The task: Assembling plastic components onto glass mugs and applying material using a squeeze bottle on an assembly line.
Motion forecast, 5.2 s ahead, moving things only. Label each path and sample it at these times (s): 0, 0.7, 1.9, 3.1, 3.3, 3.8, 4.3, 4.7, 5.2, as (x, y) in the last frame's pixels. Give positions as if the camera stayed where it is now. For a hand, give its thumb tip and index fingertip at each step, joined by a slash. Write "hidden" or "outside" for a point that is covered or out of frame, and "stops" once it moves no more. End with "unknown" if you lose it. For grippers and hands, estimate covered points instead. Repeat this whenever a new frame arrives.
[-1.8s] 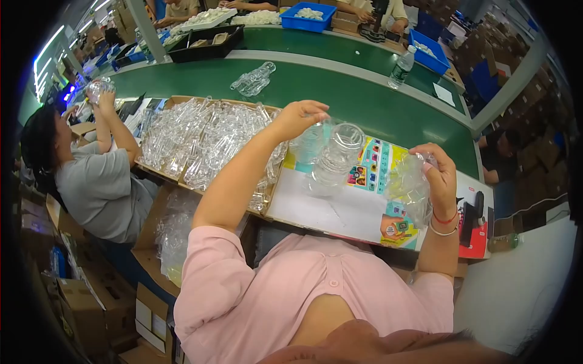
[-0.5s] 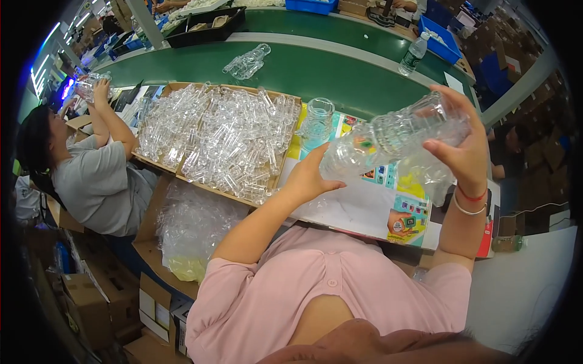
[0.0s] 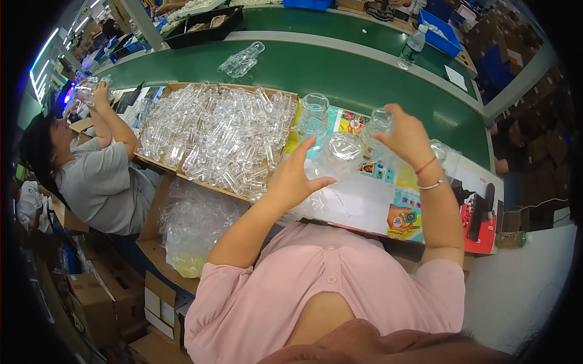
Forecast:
clear plastic bag: (312, 193) (287, 100) (151, 205) (201, 226) (201, 226) hidden hidden hidden hidden
left hand: (331, 181)/(312, 137) (226, 62)/(223, 62) (154, 226)/(147, 229) (243, 256)/(238, 251) (241, 255)/(234, 247) (244, 233)/(236, 230) stops
right hand: (380, 132)/(390, 104) (479, 155)/(479, 146) (334, 244)/(326, 233) (335, 224)/(337, 201) (336, 221)/(337, 199) (336, 222)/(333, 196) stops

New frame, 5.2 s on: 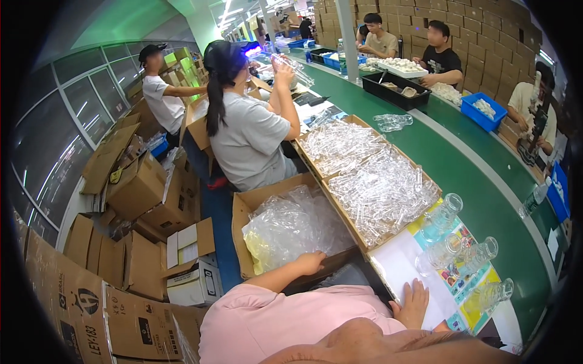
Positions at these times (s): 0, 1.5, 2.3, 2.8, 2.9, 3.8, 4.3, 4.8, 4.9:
black squeeze bottle: hidden (490, 343) (490, 343) (491, 347) (490, 350) (515, 344) (490, 312) (459, 305) (456, 307)
clear plastic handle: hidden (346, 198) (358, 194) (403, 291) (409, 298) (432, 298) (429, 294) (428, 289) (428, 289)
left hand: (324, 260)/(323, 256) (354, 200)/(351, 190) (361, 198)/(363, 192) (389, 281)/(402, 271) (398, 288)/(409, 283) (418, 299)/(428, 286) (414, 299)/(422, 284) (407, 298)/(415, 282) (407, 299)/(414, 282)
right hand: (394, 305)/(410, 286) (412, 324)/(426, 313) (461, 356)/(472, 356) (484, 342)/(488, 343) (484, 346)/(491, 344) unknown

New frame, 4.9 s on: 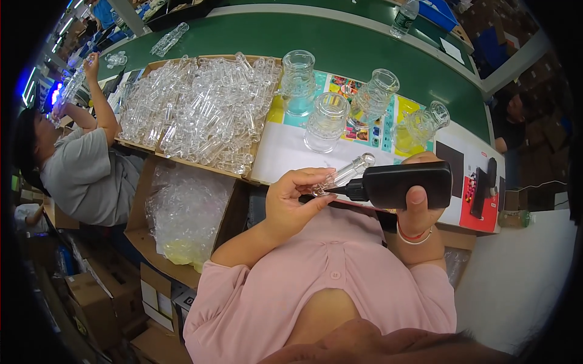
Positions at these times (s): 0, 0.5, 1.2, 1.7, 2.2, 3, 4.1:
black squeeze bottle: (401, 187) (400, 195) (400, 203) (389, 231) (381, 243) (415, 160) (415, 167)
clear plastic handle: (344, 174) (345, 176) (338, 178) (322, 190) (322, 192) (332, 180) (332, 161)
left hand: (330, 201)/(321, 180) (331, 201)/(323, 180) (327, 201)/(326, 183) (326, 202)/(320, 173) (324, 206)/(314, 179) (328, 186)/(317, 166) (255, 114)/(239, 106)
right hand: (417, 193)/(412, 163) (410, 206)/(411, 170) (401, 214)/(410, 179) (377, 257)/(400, 224) (370, 259)/(391, 240) (431, 156)/(419, 150) (431, 158)/(420, 155)

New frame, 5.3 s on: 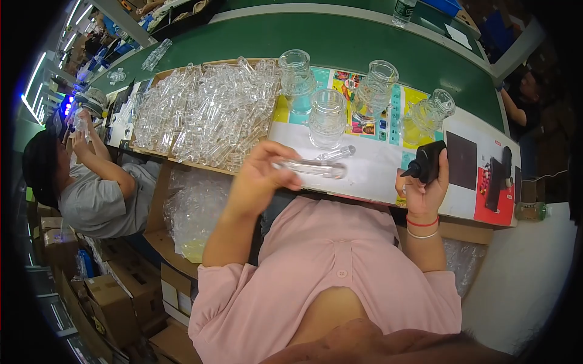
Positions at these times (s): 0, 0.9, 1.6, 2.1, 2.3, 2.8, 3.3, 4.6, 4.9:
black squeeze bottle: (427, 162) (414, 202) (410, 203) (388, 245) (393, 248) (399, 245) (381, 251) (475, 164) (477, 163)
clear plastic handle: (310, 168) (350, 171) (349, 174) (339, 182) (344, 191) (338, 201) (336, 186) (299, 174) (305, 169)
left hand: (287, 168)/(285, 151) (335, 198)/(330, 173) (335, 194)/(334, 174) (332, 196)/(336, 172) (338, 205)/(331, 170) (334, 213)/(329, 179) (331, 198)/(321, 178) (294, 187)/(282, 172) (300, 184)/(286, 169)
right hand: (445, 151)/(434, 150) (428, 220)/(429, 175) (419, 220)/(427, 176) (379, 255)/(405, 241) (382, 260)/(410, 249) (387, 260)/(415, 248) (382, 255)/(398, 255) (476, 173)/(469, 162) (477, 172)/(469, 160)

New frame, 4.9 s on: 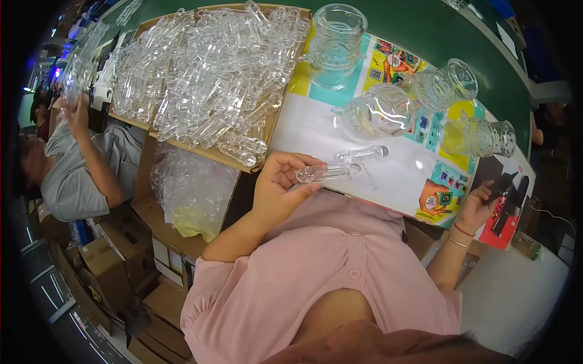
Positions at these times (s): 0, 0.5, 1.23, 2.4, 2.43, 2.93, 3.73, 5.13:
black squeeze bottle: (499, 187) (497, 192) (495, 194) (496, 200) (496, 201) (511, 214) (453, 296) (409, 331)
clear plastic handle: (328, 173) (310, 148) (324, 129) stops
clear plastic handle: hidden hidden (147, 106) (166, 132) (177, 139) (376, 235) (404, 254) (385, 259)
left hand: (316, 186)/(302, 166) (309, 162)/(287, 154) (158, 100)/(149, 97) (164, 130)/(146, 114) (173, 138)/(153, 120) (340, 225)/(321, 210) (362, 248)/(360, 245) (358, 244)/(358, 234)
right hand: (497, 198)/(492, 181) (501, 203)/(496, 182) (500, 207)/(496, 189) (503, 213)/(501, 198) (503, 213)/(501, 199) (521, 225)/(524, 205) (457, 321)/(481, 257) (397, 327)/(420, 336)

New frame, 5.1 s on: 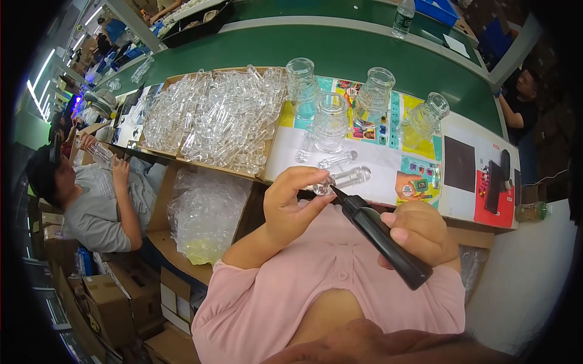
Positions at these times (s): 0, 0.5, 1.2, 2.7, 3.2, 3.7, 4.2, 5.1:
black squeeze bottle: (387, 241) (401, 226) (377, 244) (458, 164) (454, 161) (454, 159) (455, 169) (412, 198)
clear plastic handle: (341, 181) (330, 196) (335, 177) (390, 161) stops
clear plastic handle: hidden hidden hidden hidden (184, 130) (259, 174) (329, 166) (354, 172)
left hand: (331, 197)/(322, 176) (329, 207)/(326, 179) (327, 198)/(314, 179) (282, 137)/(278, 135) (180, 133)/(176, 126) (255, 149)/(252, 149) (322, 174)/(312, 153) (341, 195)/(329, 175)
right hand: (379, 250)/(394, 232) (386, 242)/(411, 208) (375, 246)/(384, 240) (469, 160)/(457, 154) (459, 153)/(448, 153) (464, 154)/(453, 153) (468, 163)/(454, 158) (420, 213)/(420, 173)

